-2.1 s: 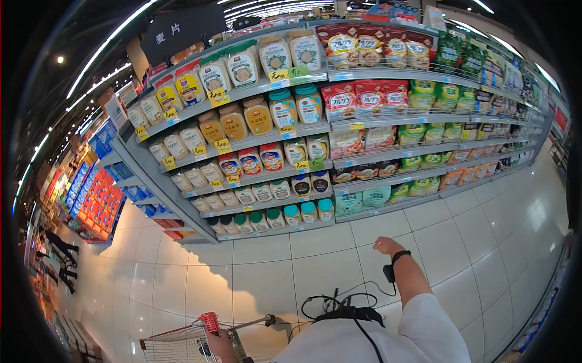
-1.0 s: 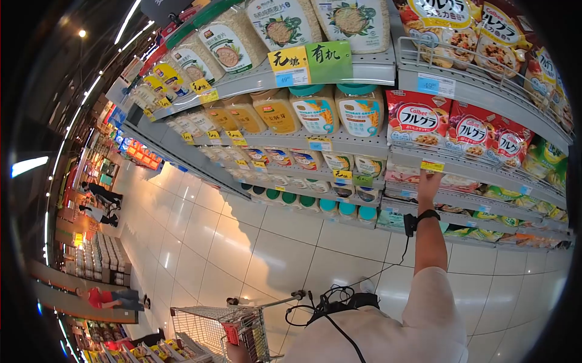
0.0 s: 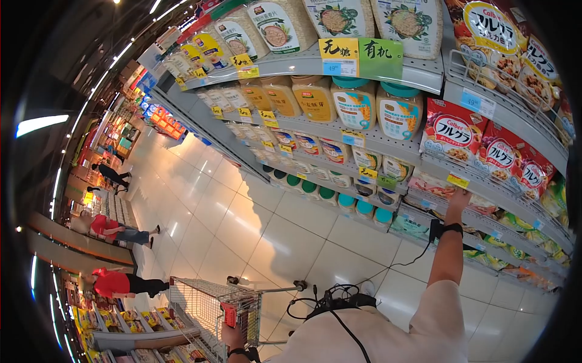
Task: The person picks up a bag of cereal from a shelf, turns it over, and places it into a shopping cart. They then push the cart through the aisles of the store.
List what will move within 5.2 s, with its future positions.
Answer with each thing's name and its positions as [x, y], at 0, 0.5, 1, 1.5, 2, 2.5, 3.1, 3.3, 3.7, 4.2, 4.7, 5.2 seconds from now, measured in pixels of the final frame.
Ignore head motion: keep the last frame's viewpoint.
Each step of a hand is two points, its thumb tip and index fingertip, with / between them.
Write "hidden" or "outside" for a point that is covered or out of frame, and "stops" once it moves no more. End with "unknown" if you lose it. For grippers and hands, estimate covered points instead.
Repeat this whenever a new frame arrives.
pink cereal bag: [432, 186] [434, 185] [434, 185] [438, 186] [440, 187] [440, 188] [434, 190] [432, 189] [433, 183] [436, 195] [413, 289] outside
shopping cart with red handle: [215, 310] [219, 315] [220, 321] [222, 323] [221, 323] [222, 323] [222, 324] [223, 328] [224, 325] [223, 327] [214, 344] [214, 361]
left hand: [236, 324]/[230, 325] [242, 330]/[236, 330] [246, 334]/[240, 336] [249, 336]/[242, 336] [248, 335]/[240, 335] [247, 335]/[241, 334] [247, 335]/[240, 336] [247, 338]/[241, 339] [248, 335]/[242, 337] [248, 336]/[242, 337] [251, 334]/[243, 333] [261, 353]/[253, 353]
right hand: [459, 182]/[463, 182] [464, 185]/[464, 185] [461, 189]/[460, 193] [458, 201]/[460, 208] [461, 205]/[464, 209] [459, 206]/[463, 204] [461, 203]/[462, 208] [454, 202]/[457, 206] [456, 198]/[459, 202] [461, 213]/[463, 210] [439, 293]/[441, 295] outside

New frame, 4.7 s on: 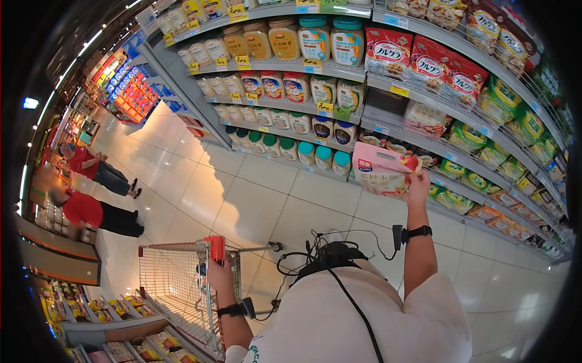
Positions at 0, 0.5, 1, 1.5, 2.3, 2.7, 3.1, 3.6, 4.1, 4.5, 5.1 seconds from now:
pink cereal bag: [384, 172] [402, 253] [338, 233] [180, 334] [175, 359] [168, 339] [187, 335] [200, 330] [220, 337] [231, 339] [230, 354]
shopping cart with red handle: [184, 284] [185, 311] [195, 326] outside [180, 348] [180, 352] [178, 345] [179, 342] [185, 336] [192, 332] [199, 356]
left hand: [225, 258]/[216, 260] [239, 281]/[229, 285] [256, 309]/[245, 304] outside/[153, 358] [148, 360]/[147, 358] [157, 345]/[155, 344] [178, 341]/[178, 343] [190, 338]/[190, 340] [212, 338]/[213, 340] [222, 345]/[224, 346] [221, 361]/[225, 360]
right hand: [410, 173]/[412, 173] [429, 261]/[434, 263] [375, 269]/[380, 257] [177, 343]/[172, 341] [256, 346]/[249, 339] [259, 352]/[252, 347] [262, 348]/[255, 343] [267, 351]/[259, 344] [279, 349]/[269, 342] [285, 343]/[276, 338] [293, 342]/[287, 335]

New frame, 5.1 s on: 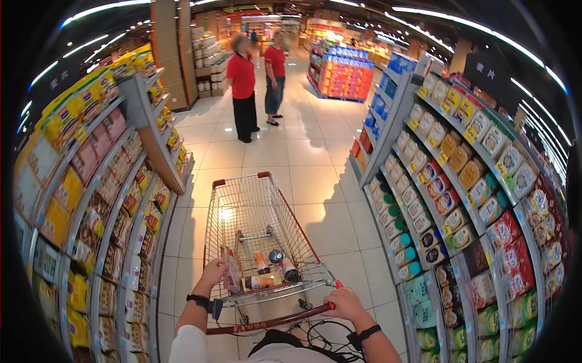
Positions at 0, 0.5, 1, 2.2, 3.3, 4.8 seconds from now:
pink cereal bag: [231, 270] [246, 164] stops
shopping cart with red handle: [257, 243] [263, 279] [253, 285] [244, 230] [246, 161] [252, 130]
left hand: [228, 265]/[226, 268] [240, 340]/[233, 343] [230, 344]/[225, 347] [197, 283]/[192, 286] [207, 204]/[202, 208] [213, 165]/[210, 169]
right hand: [324, 314]/[328, 306] [333, 328]/[339, 313] [329, 341]/[337, 329] [298, 314]/[301, 319] [283, 226]/[287, 232] [280, 180]/[283, 180]

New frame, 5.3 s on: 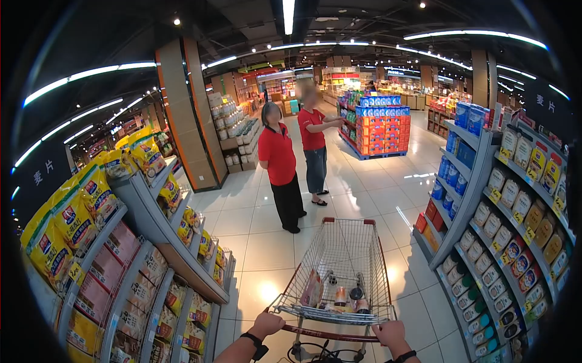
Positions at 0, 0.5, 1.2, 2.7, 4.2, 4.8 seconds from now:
shopping cart with red handle: [341, 274] [341, 273] [334, 276] [322, 308] [324, 327] [338, 331]
left hand: [282, 322]/[276, 326] [285, 322]/[277, 326] [293, 330]/[282, 331] [267, 336]/[261, 333] [271, 348]/[263, 343] [273, 335]/[268, 328]
right hand: [373, 328]/[382, 333] [374, 326]/[382, 331] [383, 331]/[386, 331] outside outside outside

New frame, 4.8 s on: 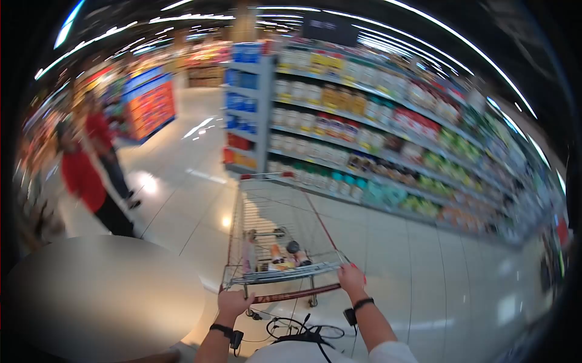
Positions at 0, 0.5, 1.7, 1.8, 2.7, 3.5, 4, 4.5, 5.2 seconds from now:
shopping cart with red handle: [277, 236] [283, 241] [302, 235] [305, 233] [309, 218] [270, 199] [253, 198] [244, 189] [231, 188]
left hand: [253, 295]/[241, 300] [247, 290]/[235, 294] [272, 295]/[260, 302] [275, 293]/[263, 300] [293, 280]/[281, 290] [271, 257]/[261, 270] [243, 249]/[237, 260] [237, 250]/[230, 260] [246, 247]/[244, 258]
right hand: [340, 268]/[343, 270] [340, 273]/[341, 275] [354, 255]/[356, 256] [354, 252]/[356, 253] [352, 227]/[353, 228] [320, 207]/[323, 210] [298, 197]/[300, 200] [283, 188]/[285, 190] [275, 184]/[275, 185]

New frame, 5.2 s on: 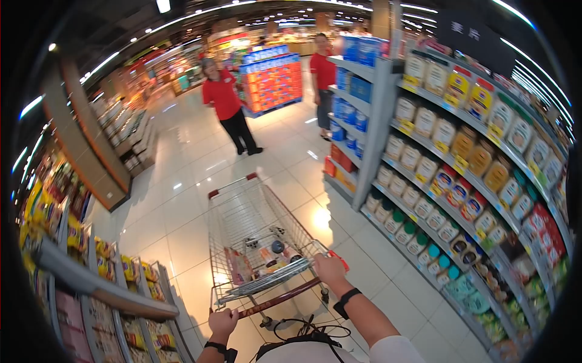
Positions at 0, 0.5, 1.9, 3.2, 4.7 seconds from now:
shopping cart with red handle: [257, 243] [230, 241] [185, 217] [171, 193] [210, 156]
left hand: [235, 310]/[228, 316] [231, 309]/[225, 316] [179, 269]/[176, 276] [158, 222]/[156, 229] [177, 186]/[174, 189]
right hand: [317, 262]/[319, 262] [308, 258]/[310, 258] [237, 240]/[247, 242] [211, 205]/[219, 207] [215, 180]/[221, 186]

